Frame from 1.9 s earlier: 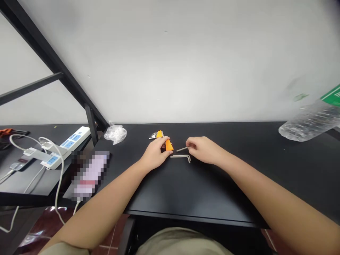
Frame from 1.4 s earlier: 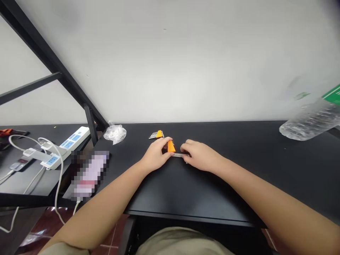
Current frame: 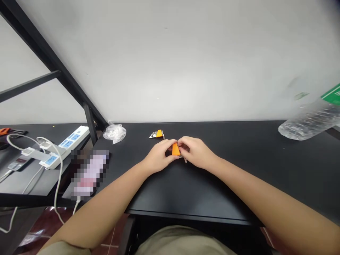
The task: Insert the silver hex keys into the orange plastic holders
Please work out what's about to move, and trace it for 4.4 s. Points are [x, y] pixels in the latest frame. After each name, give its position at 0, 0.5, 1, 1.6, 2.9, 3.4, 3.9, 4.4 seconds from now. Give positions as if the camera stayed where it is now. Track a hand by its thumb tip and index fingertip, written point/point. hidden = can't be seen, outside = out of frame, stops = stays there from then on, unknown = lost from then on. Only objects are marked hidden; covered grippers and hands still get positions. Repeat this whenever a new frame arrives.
orange plastic hex key holder: [176, 149] [169, 145] [174, 150] [175, 151] [169, 146] [172, 148] [171, 147] [168, 143]
set of silver hex keys: [183, 157] [183, 157] [183, 157] [183, 157] [183, 157] [183, 157] [183, 157] [176, 157]
left hand: [179, 157]/[181, 145] [171, 152]/[172, 140] [176, 159]/[179, 146] [178, 159]/[180, 147] [171, 153]/[173, 141] [174, 155]/[175, 143] [173, 154]/[175, 142] [170, 150]/[171, 137]
right hand: [181, 149]/[180, 149] [184, 153]/[186, 152] [182, 149]/[179, 147] [181, 148]/[179, 151] [193, 151]/[192, 151] [184, 150]/[181, 150] [188, 145]/[184, 146] [184, 160]/[183, 159]

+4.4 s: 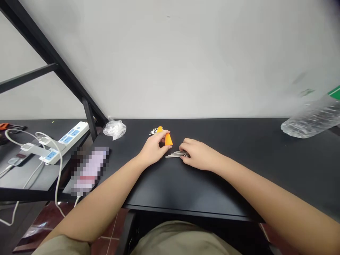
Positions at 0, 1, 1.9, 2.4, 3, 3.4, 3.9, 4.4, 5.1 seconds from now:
set of silver hex keys: [176, 154] [181, 138] stops
left hand: [171, 147]/[172, 134] [168, 147]/[169, 135] [173, 150]/[172, 138] [171, 150]/[172, 137] [172, 150]/[173, 138] [171, 149]/[171, 137] [174, 153]/[175, 141] stops
right hand: [184, 157]/[183, 156] [191, 147]/[186, 149] [188, 143]/[186, 142] [192, 145]/[190, 147] [185, 144]/[182, 147] [187, 143]/[183, 145] [181, 148]/[176, 146] [188, 142]/[184, 143] [192, 143]/[194, 147]

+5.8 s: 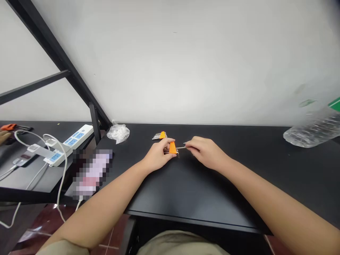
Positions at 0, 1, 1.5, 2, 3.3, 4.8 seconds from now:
set of silver hex keys: [185, 144] [185, 144] [185, 144] [171, 152] [171, 153] [173, 155]
left hand: [176, 155]/[176, 142] [178, 157]/[178, 144] [176, 157]/[178, 143] [176, 157]/[178, 144] [177, 159]/[179, 146] [178, 161]/[181, 149]
right hand: [191, 147]/[186, 150] [187, 150]/[185, 152] [195, 154]/[195, 156] [189, 150]/[185, 153] [196, 149]/[196, 151] [187, 153]/[184, 156]

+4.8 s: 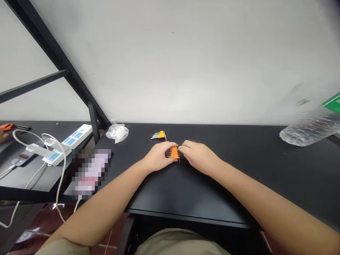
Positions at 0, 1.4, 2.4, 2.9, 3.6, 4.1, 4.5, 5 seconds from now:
right hand: [185, 152]/[183, 155] [189, 151]/[188, 154] [188, 148]/[184, 150] [186, 152]/[178, 155] [184, 152]/[182, 154] [186, 145]/[185, 150] [195, 148]/[196, 151] [189, 151]/[188, 154]

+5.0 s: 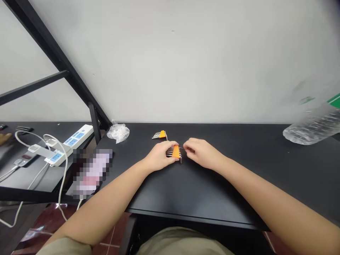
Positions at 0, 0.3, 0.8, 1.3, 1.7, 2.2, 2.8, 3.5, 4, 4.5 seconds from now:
orange plastic hex key holder: [176, 152] [176, 152] [180, 153] [194, 143] [199, 135] stops
orange plastic hex key holder: [162, 134] [162, 134] [162, 134] [162, 134] [169, 147] [178, 150] [180, 148] [170, 151] stops
set of silver hex keys: [173, 152] [172, 153] [175, 153] [189, 142] [193, 136] stops
set of silver hex keys: [157, 135] [157, 135] [157, 135] [161, 142] [165, 147] [172, 150] [184, 145] [191, 155] [195, 154] [190, 152]
left hand: [178, 159]/[180, 147] [178, 160]/[180, 147] [181, 163]/[183, 148] [168, 147]/[163, 130] [172, 153]/[171, 142] [182, 156]/[181, 148] [184, 155]/[182, 145] [172, 158]/[171, 150] stops
right hand: [191, 151]/[190, 154] [190, 150]/[187, 153] [182, 149]/[183, 148] [195, 138]/[195, 142] [183, 148]/[181, 143] [177, 142]/[176, 140] [182, 136]/[185, 139] [184, 142]/[186, 143] [194, 141]/[193, 142] [196, 151]/[191, 148]

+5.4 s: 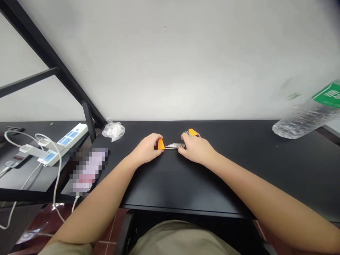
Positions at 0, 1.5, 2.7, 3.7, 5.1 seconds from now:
right hand: [181, 147]/[183, 144] [174, 147]/[173, 148] [180, 145]/[179, 148] [183, 151]/[183, 153] [178, 147]/[177, 148]

